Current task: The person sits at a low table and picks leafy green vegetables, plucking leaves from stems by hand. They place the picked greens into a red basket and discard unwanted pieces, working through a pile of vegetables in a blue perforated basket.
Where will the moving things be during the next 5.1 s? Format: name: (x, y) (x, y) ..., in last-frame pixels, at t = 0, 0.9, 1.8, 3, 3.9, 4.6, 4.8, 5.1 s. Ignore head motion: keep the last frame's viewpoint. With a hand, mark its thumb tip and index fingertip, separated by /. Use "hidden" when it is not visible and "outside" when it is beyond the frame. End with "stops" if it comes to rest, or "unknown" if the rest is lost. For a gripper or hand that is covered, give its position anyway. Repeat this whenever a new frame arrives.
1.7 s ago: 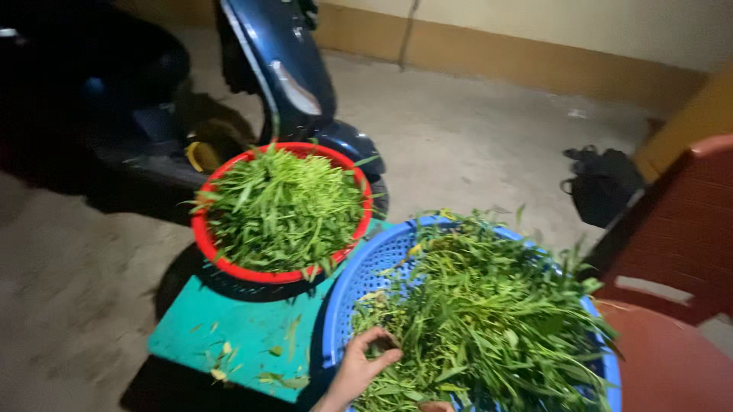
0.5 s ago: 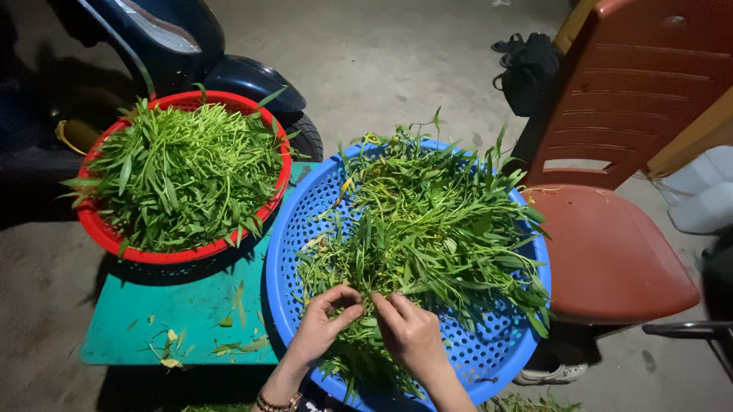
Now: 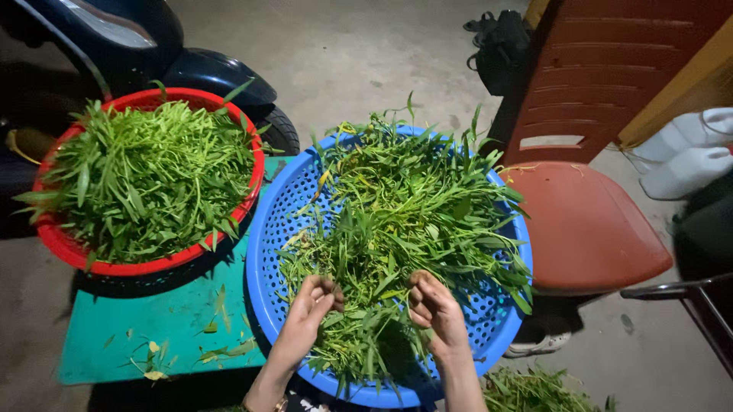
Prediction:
handful of green stems and leaf scraps: (417, 309) (389, 311) (399, 330) (417, 323) (398, 330) (400, 331) (412, 320) (401, 317)
left hand: (335, 295)/(338, 284) (362, 320)/(357, 320) (327, 306)/(334, 295) (312, 215)/(310, 206) (286, 173)/(285, 168) (302, 242)/(307, 238) (311, 263)/(314, 259) (318, 279)/(322, 276)
right hand: (425, 281)/(415, 281) (396, 295)/(391, 294) (419, 302)/(410, 299) (403, 315)/(405, 313) (373, 313)/(377, 309) (380, 318)/(380, 310) (389, 308)/(388, 300) (376, 302)/(376, 293)

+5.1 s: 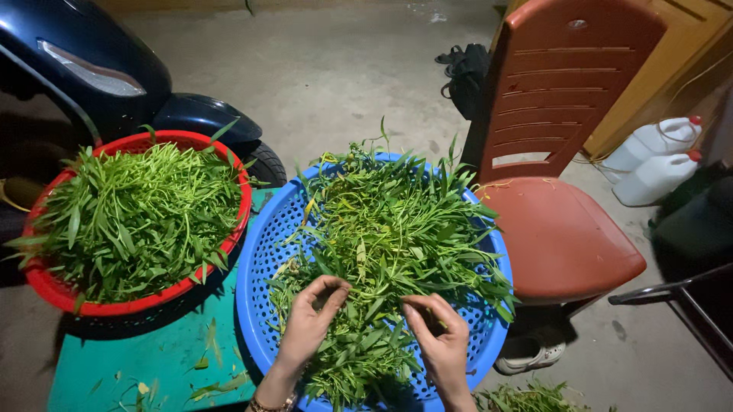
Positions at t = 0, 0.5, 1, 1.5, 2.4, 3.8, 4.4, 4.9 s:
handful of green stems and leaf scraps: (433, 322) (406, 330) (441, 317) (388, 344) (422, 334) (397, 326) (385, 353) (398, 333)
left hand: (346, 293)/(349, 290) (350, 305)/(356, 303) (355, 304)/(357, 299) (367, 320)/(363, 311) (391, 333)/(387, 321) (377, 332)/(374, 321) (337, 320)/(335, 313) (304, 293)/(303, 287)
right hand: (407, 309)/(405, 301) (387, 319)/(384, 302) (437, 302)/(431, 301) (381, 329)/(380, 313) (411, 313)/(401, 313) (388, 327)/(387, 308) (373, 350)/(366, 338) (396, 335)/(394, 331)

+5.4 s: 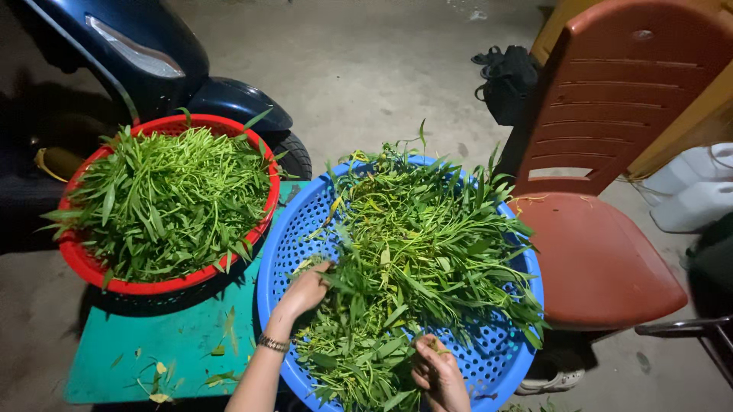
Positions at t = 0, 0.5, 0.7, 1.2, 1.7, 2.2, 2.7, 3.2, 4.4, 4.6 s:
handful of green stems and leaf scraps: (431, 348) (432, 344) (431, 346) (428, 348) (432, 347) (446, 339) (426, 345) (433, 359) (430, 346) (412, 345)
left hand: (332, 276)/(337, 257) (322, 255)/(315, 247) (318, 248)/(310, 226) (327, 235)/(330, 224) (334, 235)/(331, 227) (375, 303)/(367, 297) (378, 345)/(374, 338) (390, 345)/(389, 335) (324, 304)/(318, 293) (342, 325)/(337, 315)
right hand: (421, 345)/(422, 343) (422, 338)/(421, 335) (419, 338)/(418, 335) (412, 337)/(410, 337) (418, 338)/(417, 334) (426, 326)/(427, 312) (417, 332)/(416, 322) (420, 328)/(417, 321) (407, 343)/(411, 335) (393, 341)/(390, 326)

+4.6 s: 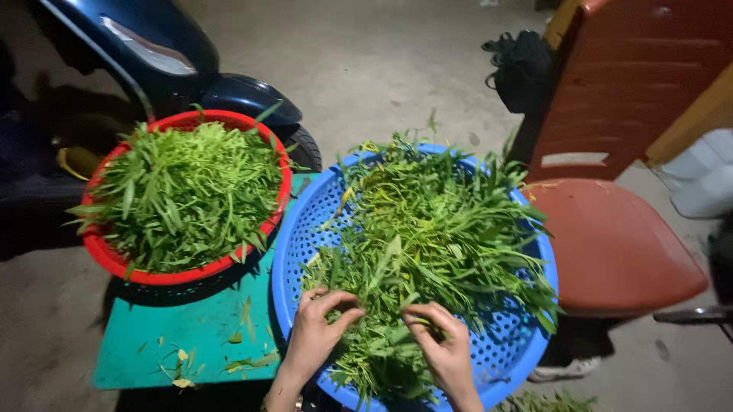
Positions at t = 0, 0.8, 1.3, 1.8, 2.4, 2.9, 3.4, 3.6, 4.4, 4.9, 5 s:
handful of green stems and leaf scraps: (431, 331) (432, 332) (424, 332) (436, 334) (431, 343) (424, 349) (421, 357) (444, 347) (415, 332) (418, 345) (424, 343)
left hand: (360, 311)/(355, 302) (373, 322)/(370, 315) (377, 329)/(375, 324) (404, 336)/(403, 329) (404, 328)/(410, 323) (406, 331)/(399, 326) (392, 348)/(386, 344) (353, 322)/(348, 315) (394, 349)/(391, 339) (401, 371)/(402, 359) (388, 356)/(386, 340)
right hand: (412, 327)/(408, 312) (422, 321)/(420, 314) (416, 322)/(413, 316) (430, 319)/(426, 313) (431, 318)/(426, 311) (420, 323)/(419, 318) (422, 332)/(422, 327) (454, 323)/(445, 321) (404, 311)/(408, 317) (402, 332)/(400, 329) (408, 331)/(406, 328)

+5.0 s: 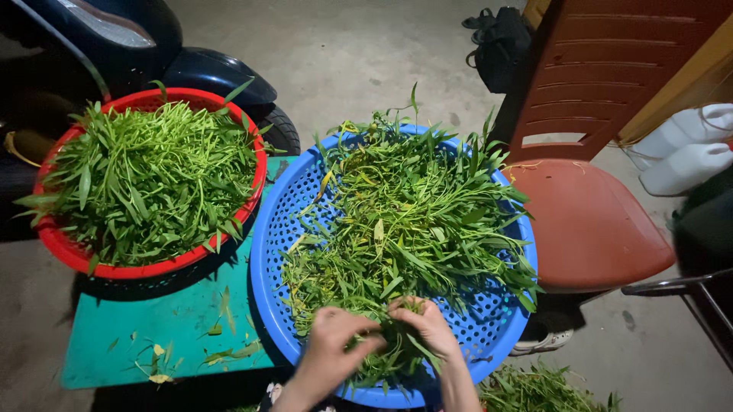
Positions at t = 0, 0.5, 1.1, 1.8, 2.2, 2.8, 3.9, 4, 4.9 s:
handful of green stems and leaf scraps: (410, 325) (456, 315) (439, 305) (436, 327) (470, 331) (444, 320) (397, 332) (399, 328) (383, 329)
left hand: (376, 340)/(374, 324) (356, 304)/(355, 294) (360, 316)/(361, 305) (404, 329)/(406, 326) (314, 289)/(310, 283) (327, 258)/(327, 253) (365, 308)/(365, 299) (363, 307)/(365, 300) (363, 295)/(365, 283)
right hand: (395, 314)/(392, 311) (429, 306)/(425, 291) (421, 291)/(417, 288) (439, 306)/(434, 309) (498, 302)/(488, 303) (423, 308)/(426, 300) (389, 313)/(389, 298) (395, 307)/(393, 296) (373, 312)/(375, 296)

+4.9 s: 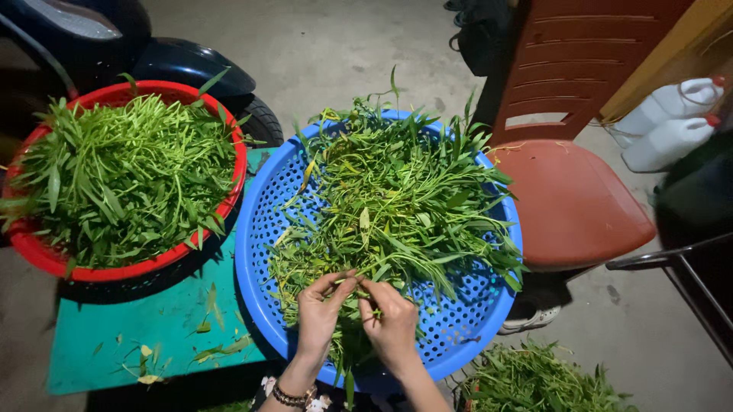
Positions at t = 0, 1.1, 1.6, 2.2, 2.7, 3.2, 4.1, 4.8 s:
handful of green stems and leaf scraps: (373, 314) (407, 322) (403, 312) (496, 329) (474, 338) (417, 327) hidden hidden
bunch of plucked green leaves: (353, 339) (353, 339) (353, 339) (353, 339) (353, 339) (353, 339) (302, 288) (60, 147)
left hand: (351, 281)/(353, 270) (339, 292)/(345, 287) (333, 297)/(339, 293) (286, 295)/(282, 283) (379, 294)/(374, 282) (380, 311)/(372, 300) (316, 253)/(318, 237) (111, 101)/(67, 84)
right hand: (363, 297)/(363, 282) (398, 301)/(396, 278) (401, 293)/(402, 278) (517, 287)/(507, 286) (466, 304)/(464, 295) (408, 296)/(398, 292) (407, 234)/(372, 212) (333, 231)/(323, 228)

